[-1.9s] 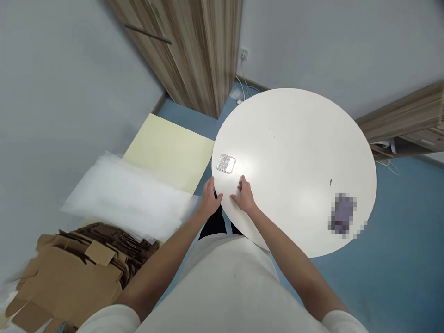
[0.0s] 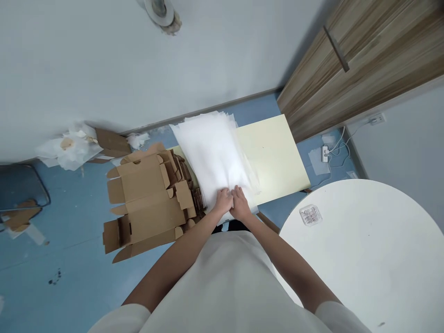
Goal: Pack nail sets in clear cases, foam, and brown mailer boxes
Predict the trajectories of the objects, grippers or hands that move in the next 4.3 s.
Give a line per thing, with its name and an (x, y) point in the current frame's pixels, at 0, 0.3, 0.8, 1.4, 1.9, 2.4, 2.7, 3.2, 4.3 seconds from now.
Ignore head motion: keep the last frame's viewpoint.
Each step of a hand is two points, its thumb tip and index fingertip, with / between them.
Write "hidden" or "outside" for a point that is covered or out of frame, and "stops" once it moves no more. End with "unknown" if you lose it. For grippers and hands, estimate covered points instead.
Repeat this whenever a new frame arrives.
white foam wrapping sheet: (215, 162) (213, 160) (213, 162) (213, 165) (210, 175) (246, 220) (272, 237) (324, 264) (319, 275)
left hand: (231, 196)/(229, 190) (228, 189)/(230, 191) (222, 189)/(225, 192) (226, 198)/(225, 189) (223, 210)/(220, 196) (237, 223)/(227, 206) (261, 238)/(255, 213) unknown
right hand: (230, 206)/(230, 191) (225, 210)/(222, 194) (230, 189)/(239, 177) (237, 186)/(234, 178) (232, 200)/(220, 190) (276, 258)/(263, 236) (314, 294)/(308, 273) (331, 331)/(337, 314) (330, 308)/(338, 298)

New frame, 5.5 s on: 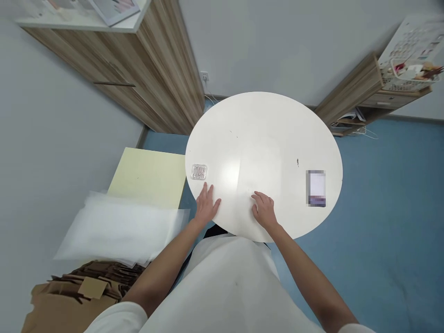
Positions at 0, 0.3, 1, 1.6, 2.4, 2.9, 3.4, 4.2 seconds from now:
clear plastic nail set case: (199, 172) (199, 172) (218, 180) (261, 201) (260, 206) stops
white foam wrapping sheet: (258, 185) (258, 185) (258, 185) (258, 185) (258, 185) (259, 197) (259, 191) (259, 189)
left hand: (220, 199)/(214, 186) (192, 183)/(186, 172) (209, 191)/(212, 177) (250, 212)/(254, 199) (247, 227)/(249, 212) (237, 220)/(247, 217) (245, 207)/(244, 204) (252, 216)/(258, 210)
right hand: (257, 206)/(251, 198) (225, 194)/(219, 186) (226, 199)/(224, 181) (270, 220)/(265, 202) (261, 216)/(257, 218) (259, 229)/(260, 218) (268, 215)/(267, 220) (257, 222)/(258, 213)

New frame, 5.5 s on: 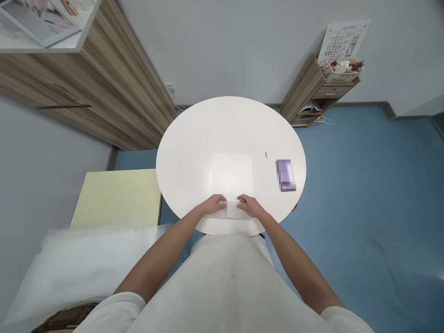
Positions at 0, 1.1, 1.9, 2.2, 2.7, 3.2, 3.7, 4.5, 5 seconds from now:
white foam wrapping sheet: (232, 192) (232, 194) (228, 199) (227, 198) (228, 200) (229, 201) (228, 191) (228, 193) (223, 195)
left hand: (226, 206)/(227, 205) (228, 221)/(232, 207) (222, 213)/(221, 211) (216, 207)/(210, 213) (214, 209)/(210, 200) (225, 214)/(228, 202) (220, 192)/(220, 192) (214, 199)/(213, 187) (226, 211)/(230, 198)
right hand: (238, 206)/(237, 200) (238, 220)/(235, 208) (238, 211)/(237, 206) (242, 203)/(243, 203) (244, 204)/(247, 192) (235, 215)/(233, 205) (235, 190)/(236, 189) (243, 192)/(248, 183) (238, 199)/(241, 193)

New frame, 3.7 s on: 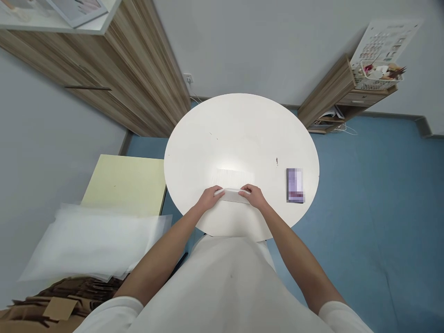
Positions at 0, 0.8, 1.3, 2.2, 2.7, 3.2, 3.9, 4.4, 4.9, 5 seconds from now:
white foam wrapping sheet: (232, 192) (232, 194) (226, 196) (227, 202) (229, 201) (224, 203) (227, 201) stops
left hand: (224, 193)/(224, 193) (218, 199)/(218, 186) (228, 213)/(234, 201) (234, 228)/(235, 205) (231, 226)/(238, 213) (219, 215)/(208, 203) (225, 216)/(223, 215) (224, 212)/(228, 216) (225, 221)/(228, 208) (226, 223)/(230, 209)
right hand: (240, 193)/(240, 193) (247, 196)/(254, 187) (241, 203)/(245, 196) (237, 214)/(237, 207) (244, 216)/(244, 202) (234, 218)/(234, 200) (227, 219)/(228, 203) (226, 215)/(229, 203) (231, 220)/(230, 202) (231, 221)/(232, 201)

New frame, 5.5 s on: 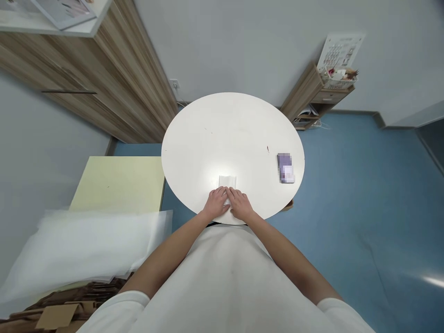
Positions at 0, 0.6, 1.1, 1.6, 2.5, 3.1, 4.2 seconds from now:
white foam wrapping sheet: (228, 187) (228, 201) (230, 200) (228, 192) (231, 190) (203, 181) (178, 168)
left hand: (229, 205)/(232, 193) (230, 217)/(232, 200) (230, 209)/(233, 202) (228, 197)/(225, 190) (225, 199)/(223, 193) (199, 189)/(197, 187) (173, 178)/(172, 174)
right hand: (233, 208)/(226, 190) (235, 213)/(229, 200) (236, 210)/(232, 204) (234, 193)/(230, 188) (237, 205)/(235, 192) (212, 194)/(209, 185) (185, 183)/(184, 173)

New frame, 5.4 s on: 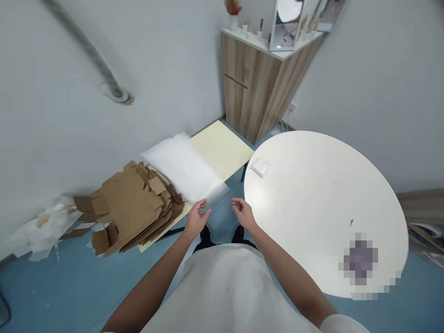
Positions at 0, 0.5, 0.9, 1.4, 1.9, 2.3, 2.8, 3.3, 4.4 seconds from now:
flat brown cardboard mailer box: (126, 205) (126, 205) (133, 205) (128, 205) (125, 206) (127, 205) (132, 210) (185, 202) (300, 218)
left hand: (210, 210)/(207, 200) (144, 230)/(139, 218) (136, 242)/(128, 228) (122, 241)/(131, 242) (123, 241)/(124, 248) (102, 241)/(114, 238) (131, 252)/(140, 250) (177, 227)/(149, 211) (276, 203)/(276, 201)
right hand: (235, 207)/(232, 200) (155, 217)/(160, 203) (162, 206)/(162, 203) (150, 210)/(153, 200) (137, 248)/(137, 242) (145, 255)/(145, 235) (148, 215)/(159, 195) (219, 208)/(216, 193) (322, 259)/(314, 255)

